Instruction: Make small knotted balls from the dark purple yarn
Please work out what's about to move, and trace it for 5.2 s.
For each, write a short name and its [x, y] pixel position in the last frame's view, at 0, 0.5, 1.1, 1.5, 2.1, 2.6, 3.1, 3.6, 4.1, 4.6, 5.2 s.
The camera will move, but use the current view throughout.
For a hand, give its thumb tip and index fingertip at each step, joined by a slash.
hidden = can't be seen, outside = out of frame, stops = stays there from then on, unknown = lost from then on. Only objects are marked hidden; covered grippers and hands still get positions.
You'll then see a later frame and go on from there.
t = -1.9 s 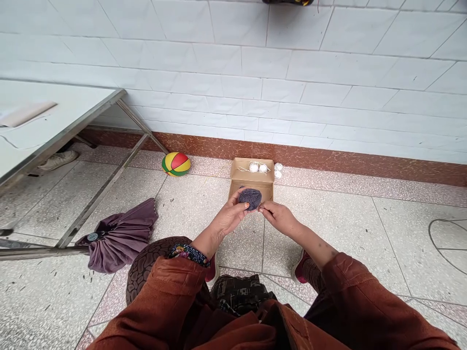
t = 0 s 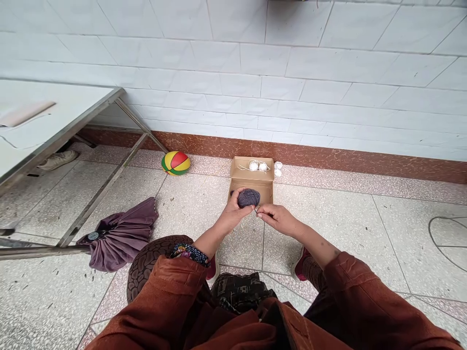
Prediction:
large dark purple yarn ball: [249, 198] [262, 217] [261, 219] [257, 210] [266, 222] [249, 201] [262, 218] [248, 200] [253, 207] [259, 213] [251, 204]
small dark purple yarn ball: [235, 194] [235, 194] [235, 194] [235, 194] [235, 194] [235, 194] [235, 194] [235, 194] [235, 194] [235, 194] [239, 186]
left hand: [255, 206]/[250, 189] [263, 230]/[266, 196] [262, 228]/[264, 196] [255, 220]/[260, 198] [263, 230]/[268, 206] [249, 207]/[248, 194] [261, 226]/[264, 200] [247, 206]/[247, 193] [255, 211]/[255, 199] [251, 214]/[259, 198] [251, 205]/[252, 197]
right hand: [258, 215]/[257, 219] [263, 205]/[261, 208] [264, 200]/[262, 203] [258, 213]/[256, 216] [267, 203]/[268, 206] [256, 214]/[256, 219] [266, 202]/[266, 206] [256, 214]/[255, 218] [264, 206]/[263, 209] [261, 203]/[262, 208] [265, 210]/[264, 212]

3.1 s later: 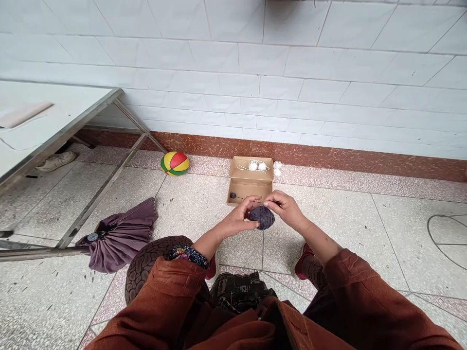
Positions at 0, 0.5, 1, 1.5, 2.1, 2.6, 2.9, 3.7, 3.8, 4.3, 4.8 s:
large dark purple yarn ball: [261, 218] [246, 200] [252, 207] [258, 213] [250, 204] [263, 221] [249, 201] [259, 217] [256, 210] [245, 201] [253, 208]
small dark purple yarn ball: [233, 195] [233, 195] [233, 195] [233, 195] [237, 186] [244, 194] [242, 196] [236, 201] hidden hidden hidden
left hand: [260, 225]/[263, 200] [246, 206]/[246, 193] [253, 211]/[254, 199] [250, 214]/[258, 197] [250, 205]/[251, 197] [259, 218]/[263, 198] [243, 201]/[248, 194] [252, 215]/[261, 198] [249, 209]/[257, 198] [245, 201]/[245, 193] [245, 203]/[255, 193]
right hand: [265, 202]/[265, 205] [255, 214]/[254, 218] [262, 206]/[262, 209] [260, 203]/[261, 208] [264, 210]/[263, 212] [263, 201]/[264, 204] [257, 210]/[257, 215] [263, 205]/[260, 210] [262, 207]/[259, 212] [262, 215]/[258, 216] [260, 202]/[259, 208]

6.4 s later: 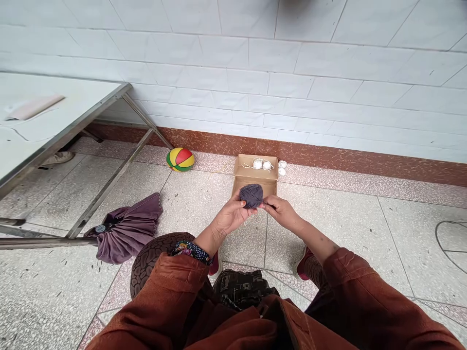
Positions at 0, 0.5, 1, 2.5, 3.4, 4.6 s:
large dark purple yarn ball: [251, 195] [255, 196] [268, 215] [268, 216] [268, 220] [253, 196]
left hand: [248, 203]/[252, 185] [254, 196]/[256, 193] [264, 215]/[270, 196] [261, 217]/[272, 199] [266, 220]/[272, 200] [246, 197]/[255, 189]
right hand: [262, 205]/[260, 208] [269, 209]/[266, 210] [271, 196]/[270, 200] [271, 200]/[270, 205] [271, 204]/[270, 208] [262, 211]/[260, 214]

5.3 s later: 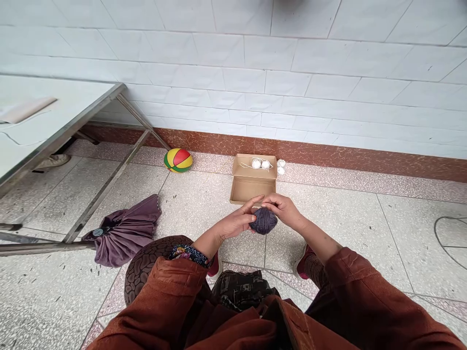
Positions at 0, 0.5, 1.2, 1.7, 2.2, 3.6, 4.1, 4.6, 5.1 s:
large dark purple yarn ball: [263, 221] [257, 207] [263, 219] [247, 196] [254, 206] [266, 205] [252, 185] [268, 201] [251, 182]
left hand: [257, 218]/[265, 198] [255, 213]/[260, 196] [266, 223]/[266, 198] [244, 202]/[248, 184] [260, 211]/[258, 195] [260, 207]/[270, 187] [258, 190]/[256, 178] [266, 204]/[270, 182] [256, 183]/[253, 175]
right hand: [262, 203]/[262, 208] [267, 205]/[262, 205] [265, 204]/[264, 207] [263, 204]/[259, 207] [267, 207]/[266, 211] [274, 184]/[273, 190] [262, 206]/[261, 208] [279, 182]/[277, 186] [261, 204]/[258, 206]

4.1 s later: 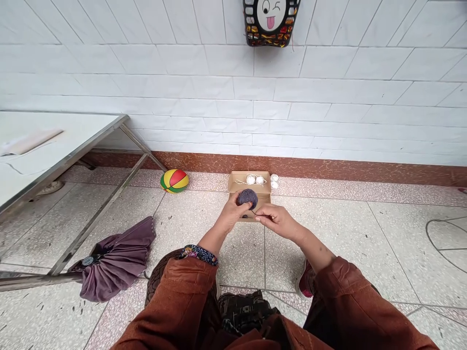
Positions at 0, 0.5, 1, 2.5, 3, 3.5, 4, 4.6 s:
large dark purple yarn ball: [247, 199] [261, 213] [245, 196] [263, 215] [251, 200] [261, 215] [249, 199] [258, 210]
left hand: [252, 203]/[250, 192] [259, 216]/[263, 196] [250, 198]/[247, 190] [258, 219]/[265, 197] [255, 206]/[253, 191] [260, 218]/[263, 198] [252, 199]/[252, 192] [257, 208]/[263, 197]
right hand: [256, 218]/[255, 221] [271, 195]/[269, 199] [255, 216]/[253, 219] [267, 200]/[265, 205] [257, 215]/[255, 219] [266, 201]/[267, 206] [254, 219]/[252, 223] [267, 199]/[266, 204]

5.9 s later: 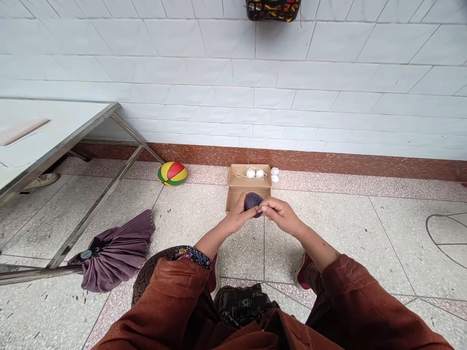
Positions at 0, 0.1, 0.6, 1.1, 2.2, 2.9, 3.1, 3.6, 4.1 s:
large dark purple yarn ball: [253, 204] [256, 207] [256, 205] [248, 200] [242, 198] [248, 194] [248, 197] [262, 214] [245, 196]
left hand: [259, 207]/[257, 195] [261, 209]/[261, 199] [253, 209]/[258, 191] [256, 206]/[247, 190] [249, 204]/[242, 190] [252, 197]/[248, 187] [255, 204]/[249, 189] [261, 219]/[265, 193] [249, 197]/[245, 189]
right hand: [261, 208]/[258, 213] [265, 202]/[263, 207] [263, 201]/[259, 204] [255, 214]/[254, 218] [249, 224]/[248, 227] [256, 213]/[255, 217] [253, 222]/[254, 226] [267, 195]/[266, 201] [253, 218]/[252, 221]

